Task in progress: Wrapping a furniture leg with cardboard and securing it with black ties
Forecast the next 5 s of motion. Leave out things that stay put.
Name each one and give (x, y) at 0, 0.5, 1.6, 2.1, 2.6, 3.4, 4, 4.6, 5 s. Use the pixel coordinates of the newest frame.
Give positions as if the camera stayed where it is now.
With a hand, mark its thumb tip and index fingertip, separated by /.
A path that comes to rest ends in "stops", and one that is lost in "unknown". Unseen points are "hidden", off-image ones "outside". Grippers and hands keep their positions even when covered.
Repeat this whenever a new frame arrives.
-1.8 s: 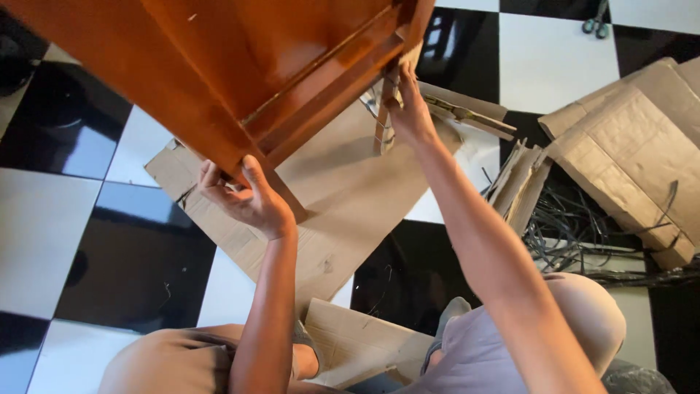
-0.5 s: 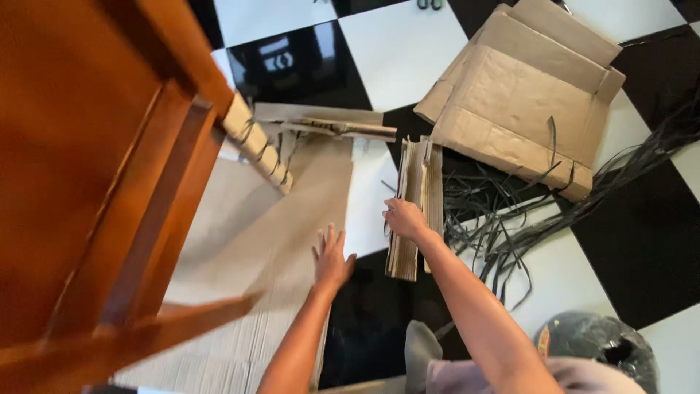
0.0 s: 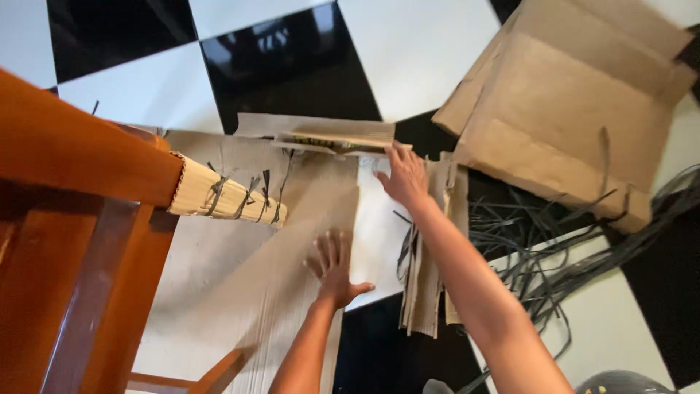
plain pale cardboard strip: (317, 126) (303, 122) (370, 256) (391, 279) (365, 272) (354, 277) stops
narrow cardboard strip with dark print: (339, 143) (320, 136) (403, 269) (386, 265) stops
curled cardboard sleeve: (422, 257) (422, 257) (422, 257) (422, 257) (428, 239) (410, 286) (321, 324) outside outside
left hand: (374, 287)/(342, 235) (376, 287)/(342, 237) (366, 289)/(360, 278) (367, 302)/(370, 294) (354, 324)/(347, 305) (358, 303)/(358, 287) (320, 316)/(317, 307) (216, 368)/(215, 361) (189, 372)/(183, 356)
right hand: (380, 175)/(387, 147) (360, 171)/(372, 143) (390, 291)/(400, 283) (394, 283)/(395, 274) (409, 287)/(409, 274) (398, 311)/(404, 303) (356, 353)/(350, 352) (235, 374)/(229, 346) (180, 385)/(195, 334)

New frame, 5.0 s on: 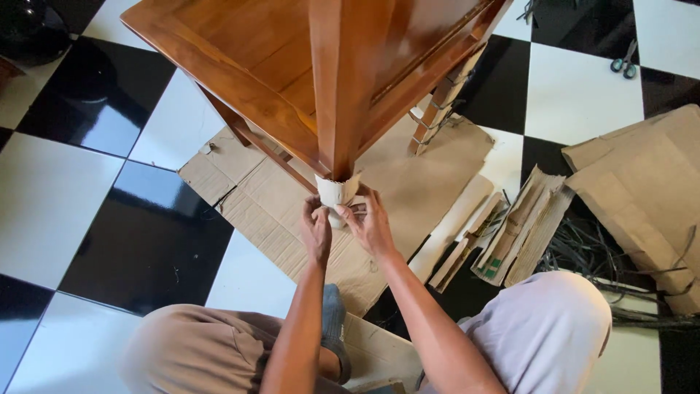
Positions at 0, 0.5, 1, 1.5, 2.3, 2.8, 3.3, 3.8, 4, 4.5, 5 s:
curled cardboard sleeve: (337, 195) (334, 192) (352, 190) (404, 187) (394, 192) (396, 201) (395, 190) (386, 196) stops
left hand: (326, 210)/(324, 199) (344, 209)/(324, 188) (361, 211)/(340, 188) (408, 206)/(397, 180) (394, 211)/(381, 190) (389, 217)/(372, 202) (388, 223)/(390, 207) (369, 236)/(368, 238) (389, 267)/(387, 271) (423, 284)/(419, 284) (424, 284)/(422, 285)
right hand: (338, 204)/(355, 183) (324, 204)/(347, 177) (349, 202)/(368, 174) (406, 199)/(417, 180) (403, 211)/(423, 195) (399, 216)/(416, 203) (395, 216)/(413, 202) (398, 222)/(423, 204) (414, 236)/(423, 232) (506, 277)/(504, 278) (503, 269)/(508, 266)

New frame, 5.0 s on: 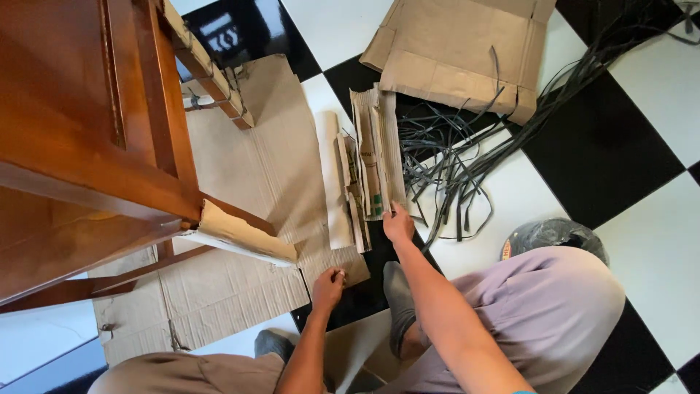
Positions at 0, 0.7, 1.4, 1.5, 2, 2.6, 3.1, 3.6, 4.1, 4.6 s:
curled cardboard sleeve: (243, 235) (243, 235) (243, 235) (243, 235) (243, 235) (225, 235) (228, 229) (215, 239) (188, 275) (183, 280)
cardboard strip with green mark: (372, 154) (330, 170) stops
black plastic tie: hidden (417, 197) (335, 237) (327, 241) (301, 266) (244, 232) (213, 221) (221, 237) (184, 266) (176, 271)
left hand: (342, 274)/(344, 274) (341, 273)/(345, 278) (338, 258)/(331, 251) (334, 255)/(330, 250) (285, 265)/(292, 268) (235, 242)/(190, 244) (242, 227)/(219, 224) (236, 241)/(214, 231) (185, 245)/(189, 258) (165, 261)/(168, 257)
right hand: (387, 213)/(392, 203) (416, 194)/(419, 187) (335, 240)/(329, 226) (327, 244)/(319, 226) (304, 264)/(307, 260) (258, 243)/(263, 247) (221, 228)/(219, 226) (175, 282)/(185, 235) (163, 292)/(179, 263) (170, 284)/(182, 256)

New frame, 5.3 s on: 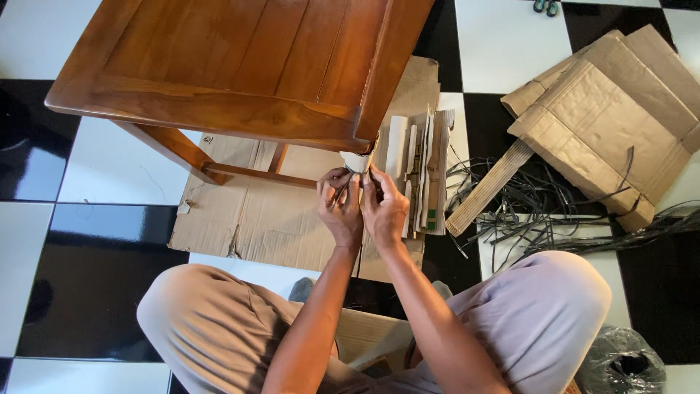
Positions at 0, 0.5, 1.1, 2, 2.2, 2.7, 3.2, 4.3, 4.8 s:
left hand: (355, 174)/(352, 177) (366, 169)/(359, 175) (357, 178)/(356, 180) (358, 191)/(356, 183) (356, 187)/(355, 190) (353, 177)/(352, 186) (344, 169)/(353, 172) (357, 184)/(355, 174) (360, 188)/(354, 193)
right hand: (365, 180)/(365, 172) (366, 179)/(364, 176) (357, 198)/(355, 203) (362, 172)/(357, 177) (363, 175)/(360, 180) (361, 184)/(354, 183) (364, 180)/(360, 180) stops

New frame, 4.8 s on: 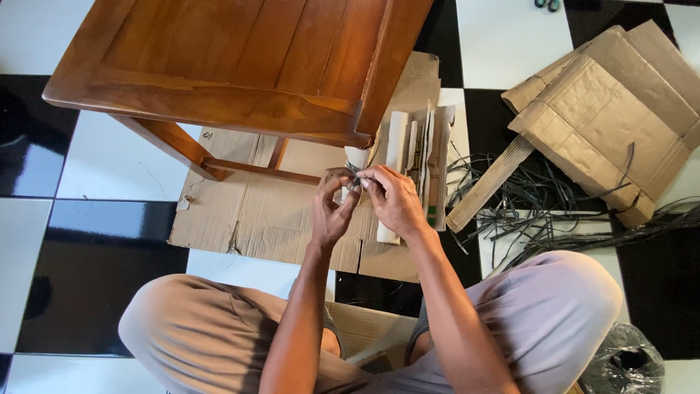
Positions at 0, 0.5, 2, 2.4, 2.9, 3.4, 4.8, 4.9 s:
left hand: (360, 187)/(353, 192) (348, 175)/(347, 186) (356, 187)/(354, 198) (361, 187)/(358, 193) (339, 167)/(351, 174) (357, 167)/(356, 173) (361, 180)/(355, 176) (361, 176)/(356, 174)
right hand: (367, 182)/(359, 179) (368, 179)/(360, 171) (374, 171)/(375, 170) (366, 179)/(359, 170) stops

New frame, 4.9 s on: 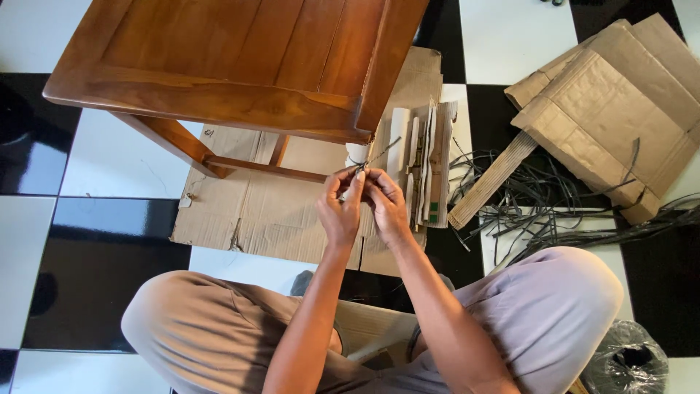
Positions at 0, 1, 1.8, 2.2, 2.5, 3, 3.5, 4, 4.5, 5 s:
black plastic tie: hidden hidden hidden hidden (451, 234) (403, 242) (395, 226) (369, 210) (373, 148) (339, 158)
left hand: (362, 174)/(358, 172) (353, 161)/(352, 162) (386, 187)/(382, 187) (413, 238)/(411, 235) (418, 248)/(416, 245) (404, 235)/(403, 240) (379, 224)/(385, 223) (346, 202)/(345, 205) (342, 154)/(338, 150) (330, 171)/(324, 168)
right hand: (364, 180)/(359, 172) (365, 177)/(367, 175) (389, 202)/(389, 201) (445, 236)/(446, 233) (448, 244)/(452, 238) (398, 257)/(392, 259) (412, 212)/(405, 208) (384, 216)/(383, 220) (383, 149)/(383, 152) (374, 154)/(373, 157)

